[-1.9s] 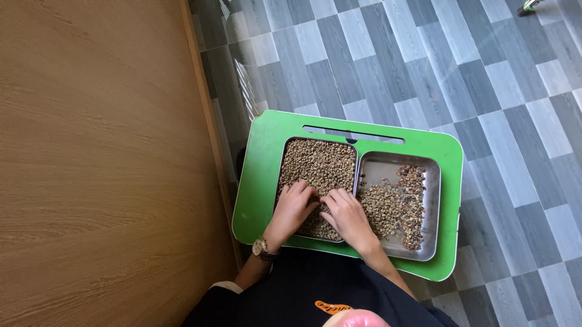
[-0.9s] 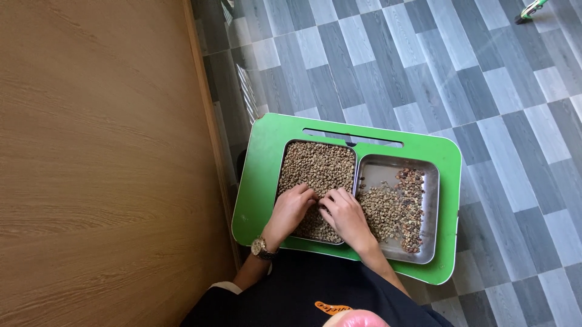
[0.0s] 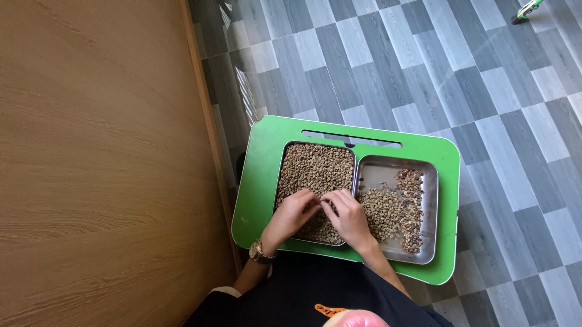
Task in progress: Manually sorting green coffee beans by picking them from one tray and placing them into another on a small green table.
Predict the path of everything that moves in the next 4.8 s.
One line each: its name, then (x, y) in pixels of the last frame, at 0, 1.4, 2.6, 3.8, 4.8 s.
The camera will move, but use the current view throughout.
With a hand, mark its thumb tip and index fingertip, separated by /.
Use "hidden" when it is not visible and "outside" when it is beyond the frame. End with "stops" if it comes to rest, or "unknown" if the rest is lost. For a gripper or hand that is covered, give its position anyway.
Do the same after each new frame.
green coffee bean: (321, 202) (341, 198) hidden hidden hidden
right hand: (323, 202)/(322, 201) (343, 197)/(340, 201) (352, 203)/(350, 206) (326, 203)/(330, 205) (326, 209)/(328, 199)

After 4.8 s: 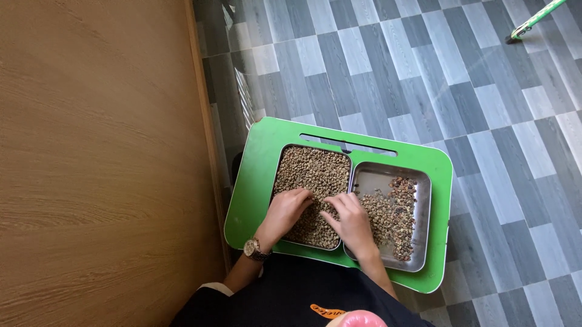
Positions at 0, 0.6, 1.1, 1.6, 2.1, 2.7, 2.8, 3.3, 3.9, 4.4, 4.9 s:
green coffee bean: hidden hidden hidden hidden hidden (335, 209) (351, 211) hidden hidden hidden hidden
green coffee bean: hidden hidden hidden hidden hidden hidden hidden (332, 214) (340, 212) (349, 213) hidden
left hand: (312, 201)/(310, 199) (312, 207)/(312, 199) (310, 209)/(308, 205) (310, 210)/(307, 206) (310, 210)/(307, 207) (313, 211)/(309, 207) (313, 210)/(309, 206) (330, 216)/(323, 212) (319, 214)/(314, 202) (313, 210)/(311, 204) (312, 209)/(310, 207)
right hand: (323, 212)/(325, 202) (319, 211)/(320, 202) (320, 209)/(319, 205) (319, 209)/(318, 205) (320, 208)/(318, 206) (337, 212)/(336, 210) (353, 215)/(353, 212) (333, 217)/(335, 211) (340, 215)/(342, 212) (350, 217)/(353, 211) (321, 213)/(321, 208)

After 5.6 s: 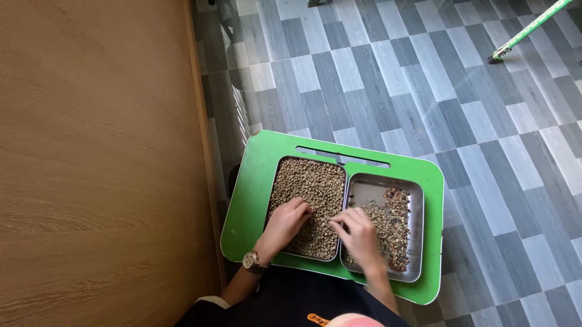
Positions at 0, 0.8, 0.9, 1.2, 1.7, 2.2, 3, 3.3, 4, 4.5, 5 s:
green coffee bean: hidden (323, 219) (321, 217) (323, 220) (370, 227) hidden hidden hidden hidden hidden hidden
left hand: (309, 218)/(305, 216) (321, 223)/(320, 218) (319, 223)/(317, 217) (321, 223)/(317, 221) (325, 222)/(325, 216) (324, 226)/(328, 214) (306, 213)/(311, 198) (294, 205)/(296, 189) (293, 199)/(290, 185) (298, 206)/(299, 197) (304, 218)/(303, 212)
right hand: (331, 222)/(333, 223) (321, 223)/(323, 222) (320, 221)/(322, 220) (326, 222)/(324, 223) (368, 227)/(371, 230) (321, 224)/(325, 226) (310, 243)/(314, 232) (307, 232)/(308, 215) (303, 218)/(302, 196) (307, 217)/(306, 207) (312, 218)/(310, 204)

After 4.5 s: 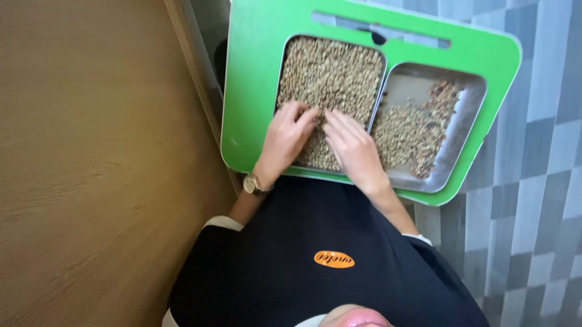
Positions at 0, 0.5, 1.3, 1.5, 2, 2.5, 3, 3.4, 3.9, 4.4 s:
green coffee bean: hidden hidden hidden hidden (336, 154) (388, 152) hidden hidden hidden hidden
green coffee bean: hidden hidden hidden hidden hidden hidden (340, 150) (345, 154) (393, 158) hidden
left hand: (315, 123)/(318, 113) (322, 138)/(322, 131) (326, 152)/(321, 148) (325, 152)/(319, 150) (329, 152)/(323, 150) (333, 155)/(336, 148) (334, 159)/(350, 144) (339, 158)/(356, 142) (325, 149)/(325, 141) (330, 151)/(325, 148)
right hand: (326, 137)/(325, 123) (333, 138)/(330, 120) (334, 151)/(328, 141) (333, 153)/(327, 145) (340, 159)/(337, 153) (384, 155)/(386, 152) (333, 155)/(340, 156) (341, 157)/(347, 159) (393, 160)/(392, 160) (337, 160)/(343, 145)

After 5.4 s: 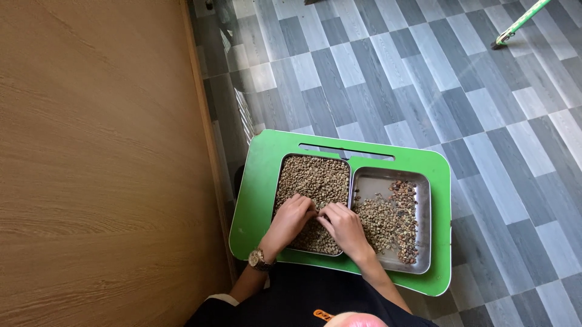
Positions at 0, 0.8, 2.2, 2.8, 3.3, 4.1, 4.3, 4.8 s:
left hand: (315, 215)/(309, 213) (320, 224)/(329, 209) (316, 216)/(309, 206) (312, 212)/(310, 209) stops
right hand: (319, 218)/(321, 216) (322, 219)/(325, 221) (319, 219)/(325, 201) (321, 212)/(319, 206) stops

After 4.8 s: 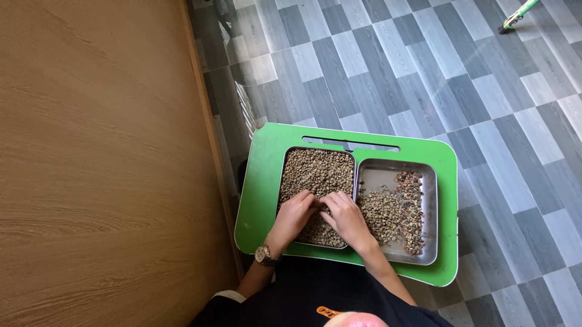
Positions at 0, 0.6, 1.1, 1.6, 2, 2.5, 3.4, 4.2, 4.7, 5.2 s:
green coffee bean: hidden (321, 205) (345, 205) hidden hidden hidden hidden hidden hidden hidden
green coffee bean: hidden hidden hidden hidden (321, 214) (368, 210) hidden hidden hidden hidden
left hand: (316, 212)/(314, 207) (320, 208)/(314, 207) (323, 208)/(318, 209) (334, 222)/(341, 197) (325, 219)/(330, 191) (323, 221)/(320, 196) (321, 201)/(317, 202) (319, 202)/(314, 204) (321, 210)/(315, 207) (319, 207)/(314, 205)
right hand: (323, 212)/(322, 203) (323, 207)/(323, 206) (346, 209)/(345, 206) (343, 216)/(346, 215) (322, 215)/(329, 219) (369, 212)/(374, 209) (327, 210)/(328, 198) (323, 208)/(322, 195) (325, 204)/(322, 200) (325, 206)/(322, 200)

